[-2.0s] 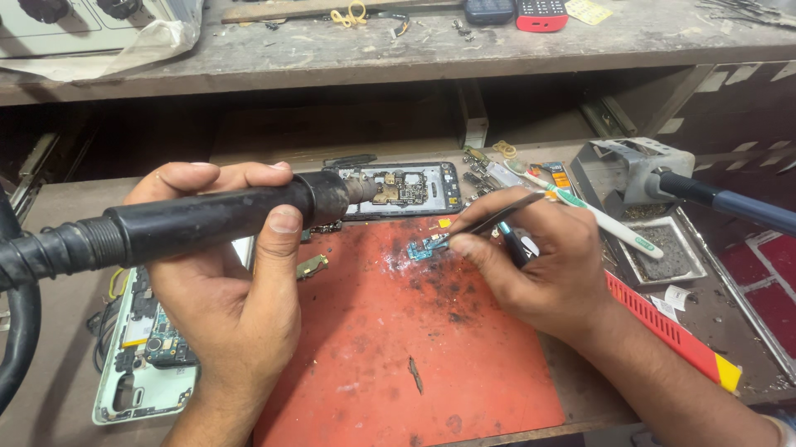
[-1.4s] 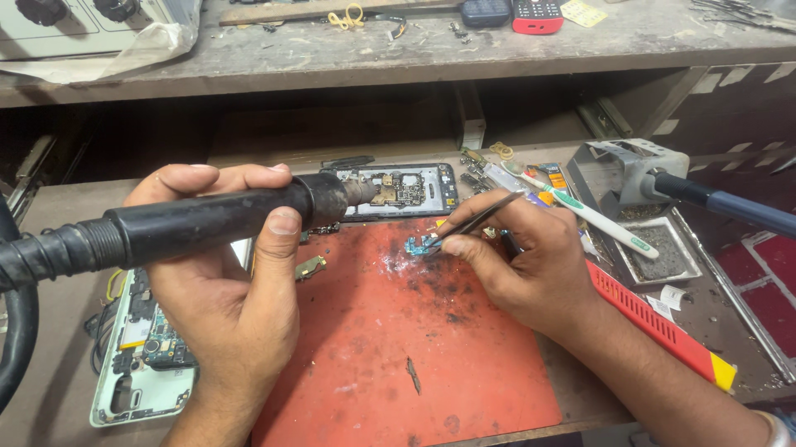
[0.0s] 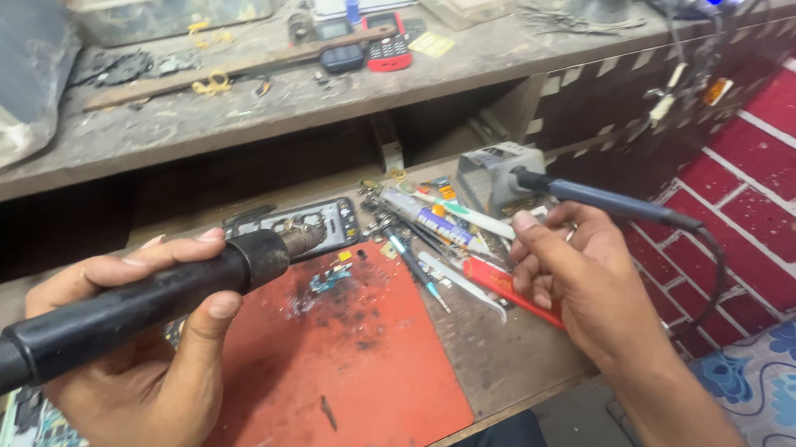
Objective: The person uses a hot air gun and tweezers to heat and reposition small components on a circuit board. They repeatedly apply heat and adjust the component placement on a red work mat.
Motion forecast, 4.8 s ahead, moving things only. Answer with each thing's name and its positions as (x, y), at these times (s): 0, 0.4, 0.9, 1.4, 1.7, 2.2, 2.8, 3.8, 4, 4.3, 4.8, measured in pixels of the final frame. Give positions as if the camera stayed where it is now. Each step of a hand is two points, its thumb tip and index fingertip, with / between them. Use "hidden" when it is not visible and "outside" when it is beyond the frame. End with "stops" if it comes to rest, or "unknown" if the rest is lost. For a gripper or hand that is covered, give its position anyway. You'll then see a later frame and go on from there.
black hot air gun: (155, 302) (315, 235) (367, 246) (368, 265) (378, 261) (385, 257) (382, 251) (376, 242) (362, 229) (357, 224) (357, 219)
blue-handled soldering iron: (591, 196) (589, 210) (671, 226) (618, 254) (599, 254) (602, 269) (604, 249) (600, 253) (600, 249) (600, 245) (602, 239)
left hand: (233, 285)/(137, 268) (373, 243)/(307, 201) (412, 254)/(361, 220) (412, 271)/(359, 241) (426, 271)/(374, 238) (429, 266)/(380, 238) (425, 263)/(378, 231) (416, 251)/(372, 219) (403, 247)/(359, 211) (397, 236)/(350, 200) (400, 231)/(352, 195)
right hand: (524, 220)/(536, 224) (538, 200)/(545, 181) (618, 206)/(613, 206) (553, 230)/(555, 228) (542, 230)/(549, 222) (540, 233)/(545, 221) (554, 232)/(553, 219) (552, 231)/(550, 223) (552, 231)/(551, 221) (556, 229)/(553, 216) (561, 224)/(558, 213)

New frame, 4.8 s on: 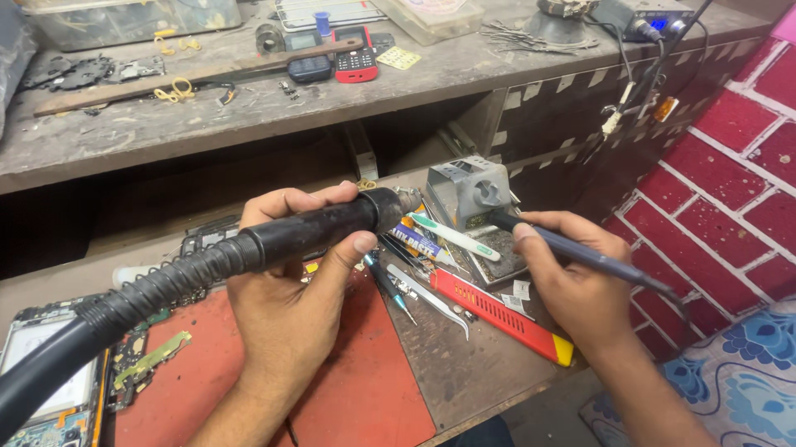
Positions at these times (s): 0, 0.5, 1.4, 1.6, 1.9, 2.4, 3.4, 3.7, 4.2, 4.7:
left hand: (367, 239)/(318, 203) (371, 244)/(325, 208) (375, 248)/(330, 210) stops

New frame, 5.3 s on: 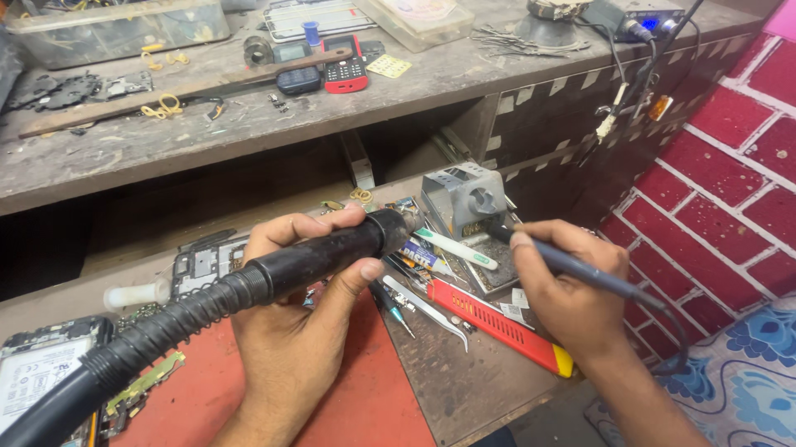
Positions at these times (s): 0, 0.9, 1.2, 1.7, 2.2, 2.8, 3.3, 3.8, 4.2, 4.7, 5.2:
black hot air gun: (327, 253) (328, 254) (331, 254) (275, 218) (115, 308) (108, 371) (118, 365) (121, 366) (113, 367) stops
blue-handled soldering iron: (560, 260) (567, 264) (581, 259) (579, 237) (458, 245) (438, 284) (438, 285) (436, 284) (436, 286) (433, 280) (430, 277)
left hand: (371, 266)/(325, 227) (373, 267)/(326, 228) (374, 265)/(328, 229) (326, 233)/(262, 192) (191, 304)/(106, 269) (181, 346)/(81, 335) (189, 343)/(89, 333) (193, 345)/(99, 334) (185, 347)/(87, 336) (193, 342)/(97, 343) (189, 341)/(95, 343)
right hand: (523, 238)/(520, 231) (524, 238)/(519, 234) (544, 237)/(533, 237) (585, 216)/(541, 217) (396, 254)/(389, 241) (372, 302)/(370, 288) (371, 306)/(367, 291) (370, 305)/(367, 291) (371, 305)/(370, 292) (369, 299)/(368, 287) (365, 293)/(364, 285)

